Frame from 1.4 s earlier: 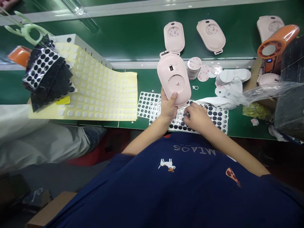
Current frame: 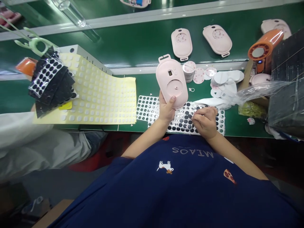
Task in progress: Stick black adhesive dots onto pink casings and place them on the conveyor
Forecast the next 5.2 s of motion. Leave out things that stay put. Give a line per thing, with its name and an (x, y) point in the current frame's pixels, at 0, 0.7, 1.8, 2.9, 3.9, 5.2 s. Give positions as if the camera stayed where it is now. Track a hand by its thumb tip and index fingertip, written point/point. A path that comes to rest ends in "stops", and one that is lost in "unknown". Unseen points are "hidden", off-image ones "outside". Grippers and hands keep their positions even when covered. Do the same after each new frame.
pink plastic casing: (171, 82) (185, 87) (190, 89) (147, 64) (152, 68) (155, 77)
black adhesive dot: (191, 117) (194, 92) (195, 91) (125, 54) (135, 59) (151, 66)
left hand: (174, 95)/(163, 83) (183, 104)/(176, 89) (186, 110)/(179, 93) (141, 78)/(144, 66) (146, 71)/(152, 65) (160, 85)/(151, 79)
right hand: (192, 116)/(190, 121) (193, 93)/(197, 96) (191, 89)/(201, 86) (182, 129)/(177, 124) (179, 117)/(174, 110) (198, 80)/(198, 83)

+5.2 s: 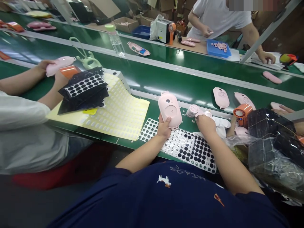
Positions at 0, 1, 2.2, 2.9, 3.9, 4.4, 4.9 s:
pink plastic casing: (170, 110) (208, 126) (213, 127) (181, 87) (211, 103) stops
partly used sheet of black dots: (188, 148) (188, 148) (188, 148) (188, 148) (194, 148) (194, 150) (191, 152)
empty perforated dot sheet: (151, 131) (151, 131) (151, 131) hidden (158, 129) hidden hidden
black adhesive dot: (168, 101) (204, 115) hidden hidden hidden hidden hidden
round pink patterned sticker: (199, 115) (204, 129) hidden hidden (212, 100) stops
left hand: (171, 115)/(163, 108) (196, 135)/(191, 121) (187, 123)/(185, 116) (176, 86)/(174, 82) (178, 153)/(184, 145) (170, 136)/(169, 127) (167, 142)/(160, 133)
right hand: (198, 118)/(197, 120) (203, 131)/(200, 127) (207, 138)/(207, 136) (193, 148)/(189, 148) unknown

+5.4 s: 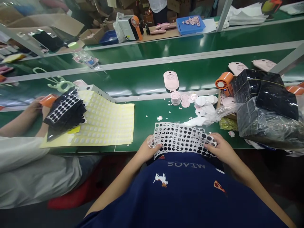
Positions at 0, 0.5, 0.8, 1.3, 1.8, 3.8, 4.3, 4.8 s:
partly used sheet of black dots: (181, 139) (180, 138) (181, 131) (185, 144) (190, 132) hidden (214, 126) (235, 117)
left hand: (163, 144)/(160, 136) (156, 133)/(149, 119) (157, 135)/(153, 126) (155, 132)/(155, 130) (157, 131)/(156, 129) (159, 131)/(151, 129) (155, 127)/(155, 127) (155, 124)/(156, 123)
right hand: (204, 144)/(204, 138) (208, 144)/(221, 125) (203, 140)/(203, 135) (207, 142)/(205, 140) (209, 136)/(210, 134) unknown

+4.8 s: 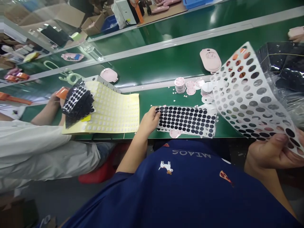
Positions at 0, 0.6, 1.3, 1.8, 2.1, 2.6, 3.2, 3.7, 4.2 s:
partly used sheet of black dots: (247, 101) (234, 95) (199, 115) (173, 112) (185, 114) (207, 103) (195, 122) (198, 125) (198, 125)
full sheet of black dots: (185, 121) (190, 126) (181, 130) (180, 134) (171, 134) (146, 109) (157, 103) (169, 95) (175, 100)
left hand: (159, 113)/(160, 112) (158, 124)/(162, 123) (157, 108)/(161, 106) (166, 124)/(175, 124) (158, 131)/(160, 124) (108, 95)/(103, 93) unknown
right hand: (277, 136)/(296, 135) (256, 124)/(265, 120) (217, 116)/(224, 101) (185, 120)/(189, 128) (192, 102)/(195, 110) (232, 89)/(223, 92) (195, 104)/(193, 102) (205, 97)/(201, 94) (211, 103)/(211, 102)

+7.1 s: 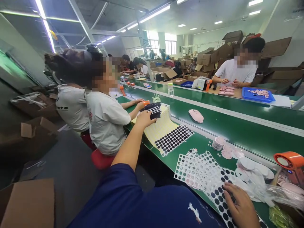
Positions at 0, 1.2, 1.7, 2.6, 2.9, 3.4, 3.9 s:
small sheet of black dots: (154, 112) (183, 129) (185, 133) (181, 135) stops
black-backed dot sheet: hidden hidden hidden (151, 113) (152, 114) (184, 113) (223, 172)
left hand: (156, 119)/(152, 113) (180, 127)/(179, 124) (184, 141)/(182, 133) (159, 124)/(154, 112) (152, 122)/(154, 118) (174, 120)/(173, 117) (208, 154)/(209, 161)
right hand: (224, 192)/(223, 188) (226, 191)/(223, 188) (226, 189)/(223, 187) (225, 190)/(223, 187) (225, 191)/(222, 188) (236, 196)/(232, 192) (244, 164)/(236, 154)

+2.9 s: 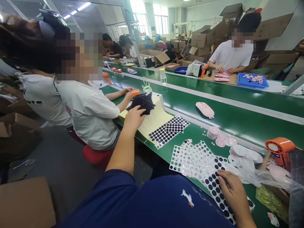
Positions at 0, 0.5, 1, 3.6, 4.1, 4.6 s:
black-backed dot sheet: (143, 105) (177, 103) (218, 163) hidden hidden (225, 133)
left hand: (143, 114)/(145, 110) (166, 112)/(166, 108) (204, 147)/(204, 153) unknown
right hand: (218, 177)/(216, 174) (229, 182)/(225, 178) (240, 154)/(231, 144) (213, 132)/(219, 139) unknown

